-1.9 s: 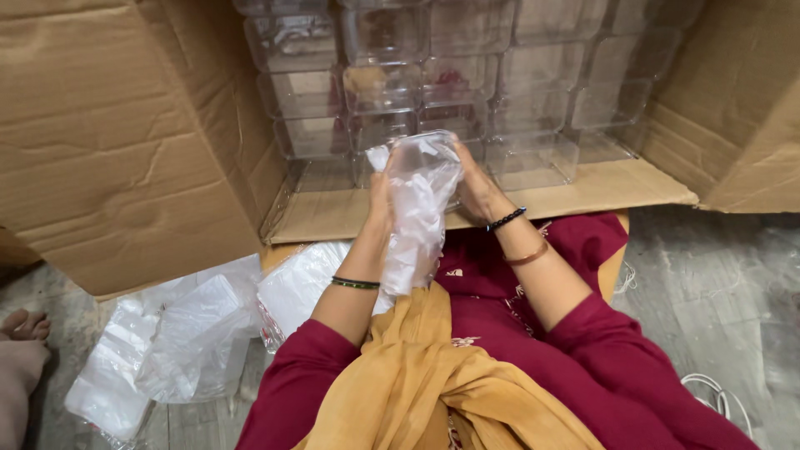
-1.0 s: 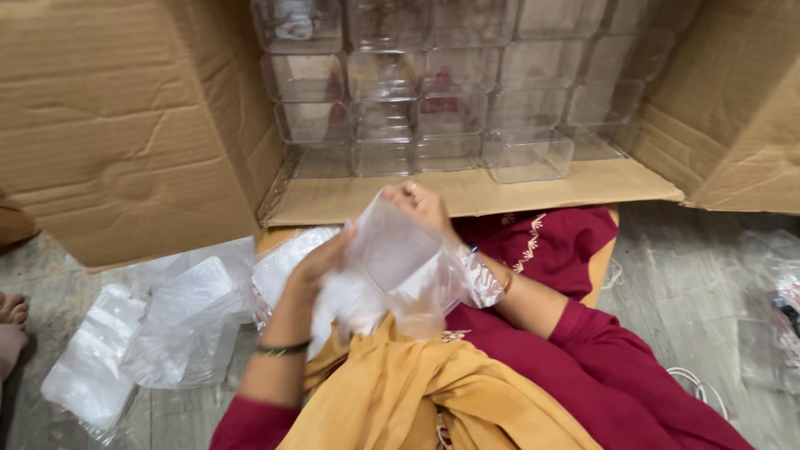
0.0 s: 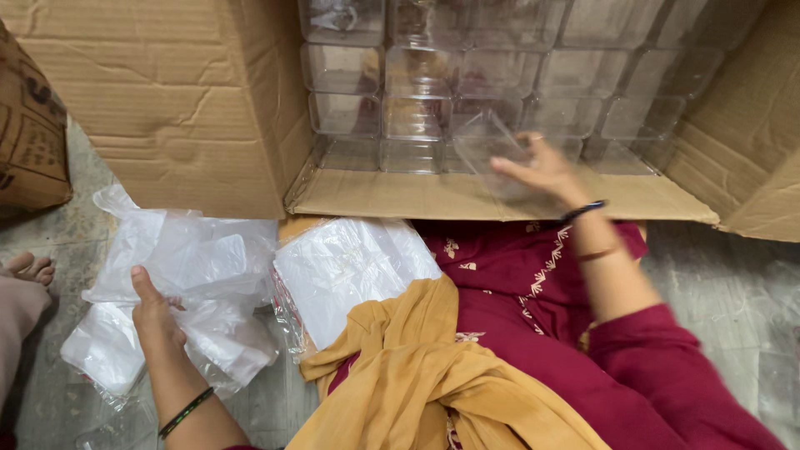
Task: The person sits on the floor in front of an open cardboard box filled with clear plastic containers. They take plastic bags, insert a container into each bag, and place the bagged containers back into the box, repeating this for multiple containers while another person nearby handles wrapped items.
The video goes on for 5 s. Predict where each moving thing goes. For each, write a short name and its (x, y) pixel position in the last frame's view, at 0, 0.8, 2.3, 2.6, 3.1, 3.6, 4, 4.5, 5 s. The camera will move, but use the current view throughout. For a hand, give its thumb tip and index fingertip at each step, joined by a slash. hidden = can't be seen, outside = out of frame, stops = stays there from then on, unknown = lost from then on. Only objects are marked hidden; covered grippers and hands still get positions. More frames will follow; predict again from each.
clear plastic container: (200, 260) (217, 267) stops
thin plastic bag: (169, 250) (201, 275) stops
clear plastic container: (494, 156) (446, 149) (446, 149) (446, 149) (414, 177) (396, 214) (430, 166) (423, 184) (420, 177)
thin plastic bag: hidden (412, 201) (419, 241) (450, 151) (379, 166) (365, 196) (416, 131) (397, 169) (404, 162)
bunch of thin plastic bags: (228, 344) (389, 245) (363, 255) (419, 212) (411, 255) (398, 273) (400, 266) (402, 260) (446, 275)
left hand: (148, 269)/(175, 293) (373, 143)/(398, 150) (389, 188)/(402, 190) (424, 113)/(416, 111) (414, 150)/(424, 150) (363, 198)/(374, 188) (404, 209)/(409, 217) (420, 198)/(408, 181) (448, 291)/(442, 280)
right hand: (501, 169)/(523, 145) (445, 189)/(449, 190) (477, 202)/(473, 193) (466, 120)/(460, 123) (447, 156)/(437, 144) (431, 213)/(428, 196) (441, 200)/(450, 175) (427, 217)/(458, 169) (448, 187)/(468, 152)

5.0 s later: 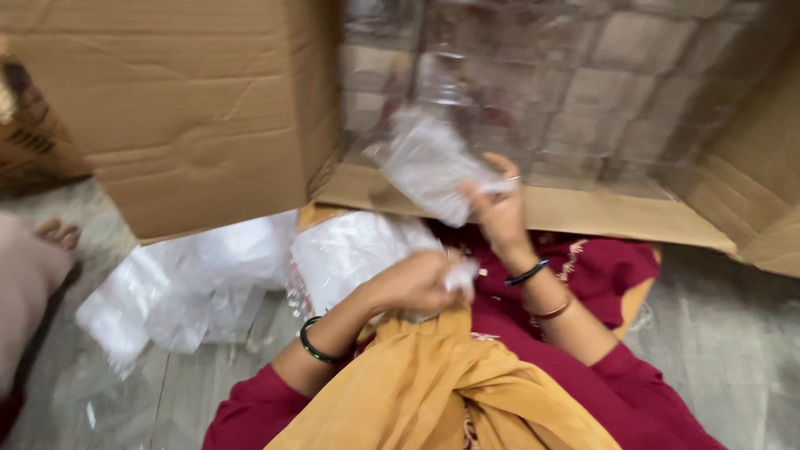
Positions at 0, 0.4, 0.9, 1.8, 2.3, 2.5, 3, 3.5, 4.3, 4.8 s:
clear plastic container: (440, 177) (330, 255) (289, 299) (278, 225) (240, 221) (240, 221) hidden hidden hidden hidden
thin plastic bag: (425, 162) (311, 259) (283, 299) (279, 226) (235, 219) (235, 219) hidden hidden hidden hidden
bunch of thin plastic bags: (456, 275) (278, 358) (286, 368) (226, 275) (213, 334) (211, 395) (295, 291) (294, 206) (359, 179) (320, 195)
left hand: (458, 291)/(453, 280) (319, 331)/(310, 338) (292, 304)/(307, 310) (222, 169)/(222, 182) (231, 298)/(226, 307) (235, 362)/(214, 377) (307, 270)/(287, 273) (364, 160)/(336, 158) (375, 120)/(348, 148) (386, 166)/(332, 147)
right hand: (466, 189)/(488, 158) (339, 242)/(336, 227) (288, 291)/(309, 278) (247, 176)/(265, 172) (279, 241)/(287, 230) (294, 252)/(300, 241) (278, 258)/(275, 244) (454, 54)/(464, 37) outside outside

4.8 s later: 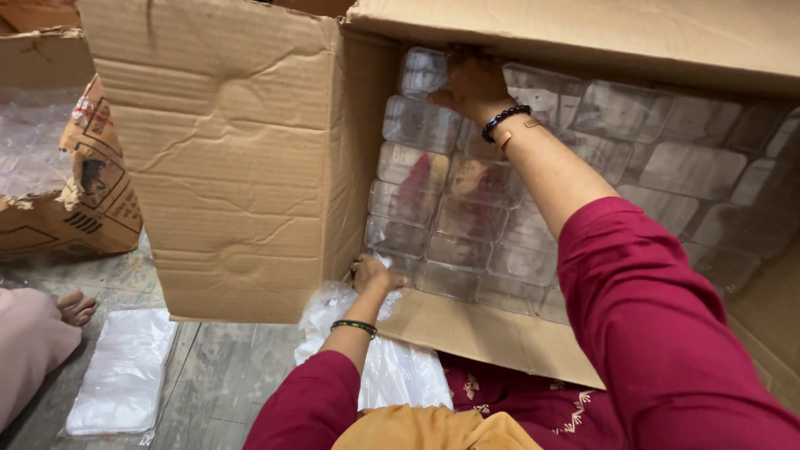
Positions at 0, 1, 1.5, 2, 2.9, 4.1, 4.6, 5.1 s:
bunch of thin plastic bags: (335, 304) (371, 287) (345, 305) (347, 302) (370, 292) (356, 293) (359, 290) (304, 305)
clear plastic container: (481, 77) (475, 82) (483, 82) (485, 79) (527, 304) (525, 320) stops
stack of clear plastic containers: (408, 185) (408, 185) (408, 185) (408, 185) (408, 185) (415, 192) (413, 188) (485, 208)
left hand: (405, 280)/(354, 256) (408, 267)/(390, 243) (420, 284)/(362, 250) (408, 270)/(369, 247) (405, 271)/(393, 256) (399, 279)/(391, 246) (400, 270)/(391, 243) (396, 284)/(381, 231)
right hand: (432, 101)/(452, 58) (439, 126)/(438, 50) (447, 122)/(450, 55) (450, 119)/(454, 59) (490, 280)/(503, 232) (419, 157)/(425, 102) (421, 148)/(424, 92) (559, 182)/(601, 107)

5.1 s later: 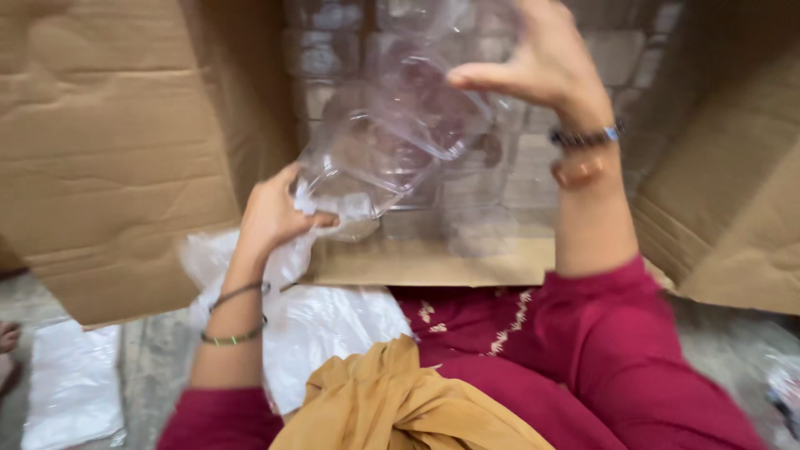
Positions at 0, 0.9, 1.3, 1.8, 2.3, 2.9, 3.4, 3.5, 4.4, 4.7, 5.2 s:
bunch of thin plastic bags: (244, 262) (307, 243) (326, 260) (333, 254) (337, 252) (333, 252) (319, 254) (325, 244) (335, 240) (329, 245) (367, 221)
clear plastic container: (481, 231) (481, 231) (481, 231) (456, 246) (490, 251) (610, 229) (607, 224) (607, 224) (609, 207) (590, 174) (532, 161)
stack of clear plastic containers: (400, 125) (466, 185) (454, 190) (452, 187) (446, 181) (441, 187) (429, 171) (424, 186) (471, 223) stops
left hand: (335, 224)/(310, 175) (389, 199)/(356, 156) (398, 225)/(366, 206) (400, 224)/(370, 211) (403, 221)/(371, 206) (396, 216)/(366, 187) (393, 202)/(361, 170) (395, 199)/(365, 159) (397, 175)/(359, 147) (377, 175)/(367, 176) (436, 149)/(416, 156)
right hand: (462, 82)/outside (538, 211)/(594, 185) (473, 261)/(517, 237) (430, 238)/(509, 227) (462, 266)/(522, 224) (590, 261)/(635, 190) (463, 200)/(474, 153) (448, 210)/(456, 172) (574, 222)/(627, 196) (556, 173)/(619, 145) (491, 161)/(541, 114)

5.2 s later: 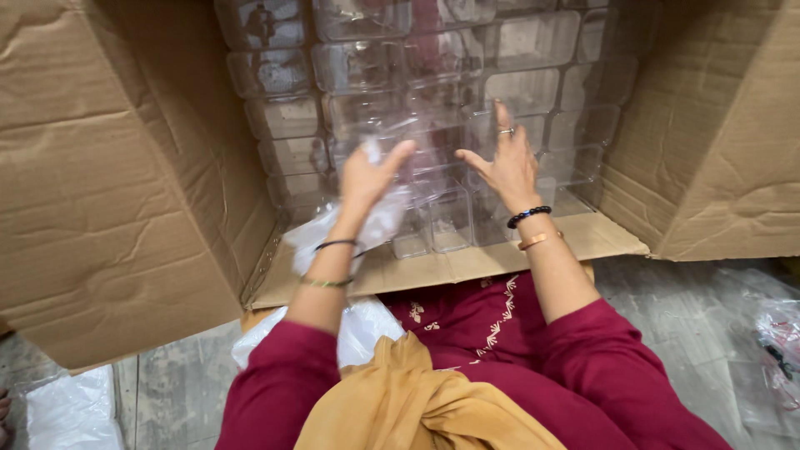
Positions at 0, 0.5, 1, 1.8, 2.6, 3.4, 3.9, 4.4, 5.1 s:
bunch of thin plastic bags: (348, 231) (303, 207) (332, 188) (322, 178) (327, 201) (341, 152) (324, 156) (344, 142) (324, 274)
clear plastic container: (362, 15) (362, 15) (440, 14) (506, 63) (514, 95) (548, 141) (550, 153) (545, 162) (506, 191)
clear plastic container: (360, 65) (360, 65) (360, 65) (360, 65) (360, 65) (352, 67) (360, 71) (347, 65) (371, 205)
left hand: (404, 150)/(386, 159) (350, 133)/(327, 133) (357, 131)/(344, 129) (324, 101)/(296, 86) (390, 152)/(360, 132) (377, 77)/(333, 57) (397, 88)/(338, 60) (363, 63)/(340, 86) (384, 221)/(353, 217)
right hand: (461, 154)/(501, 101) (394, 57)/outside (435, 63)/outside (479, 88)/(531, 36) (485, 140)/(548, 88) (516, 169)/(579, 125) (521, 184)/(584, 143) (516, 190)/(578, 149) (478, 212)/(529, 162)

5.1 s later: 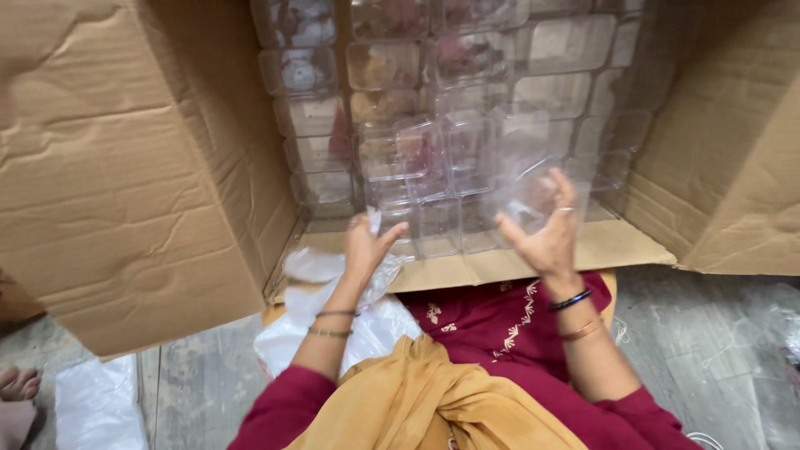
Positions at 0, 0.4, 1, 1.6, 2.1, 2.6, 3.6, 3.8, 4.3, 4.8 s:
bunch of thin plastic bags: (344, 273) (402, 291) (395, 330) (394, 334) (378, 320) (381, 331) (318, 336) stops
clear plastic container: (531, 198) (433, 236) (427, 261) (414, 274) (400, 259) (392, 274) (412, 263) (406, 268) (398, 300) (394, 299)
left hand: (404, 222)/(373, 216) (426, 236)/(403, 183) (412, 269)/(398, 208) (420, 278)/(385, 227) (396, 250)/(364, 215) (371, 261)/(365, 244) (419, 303)/(384, 257) (429, 299)/(380, 238) (419, 312)/(378, 249) (415, 306)/(376, 250)
right hand: (501, 218)/(556, 169) (438, 264)/(461, 209) (445, 282)/(459, 230) (434, 300)/(439, 258) (429, 311)/(432, 262) (416, 317)/(424, 278) (419, 293)/(440, 237) (425, 300)/(417, 259) (430, 325)/(425, 253) (418, 319)/(417, 250)

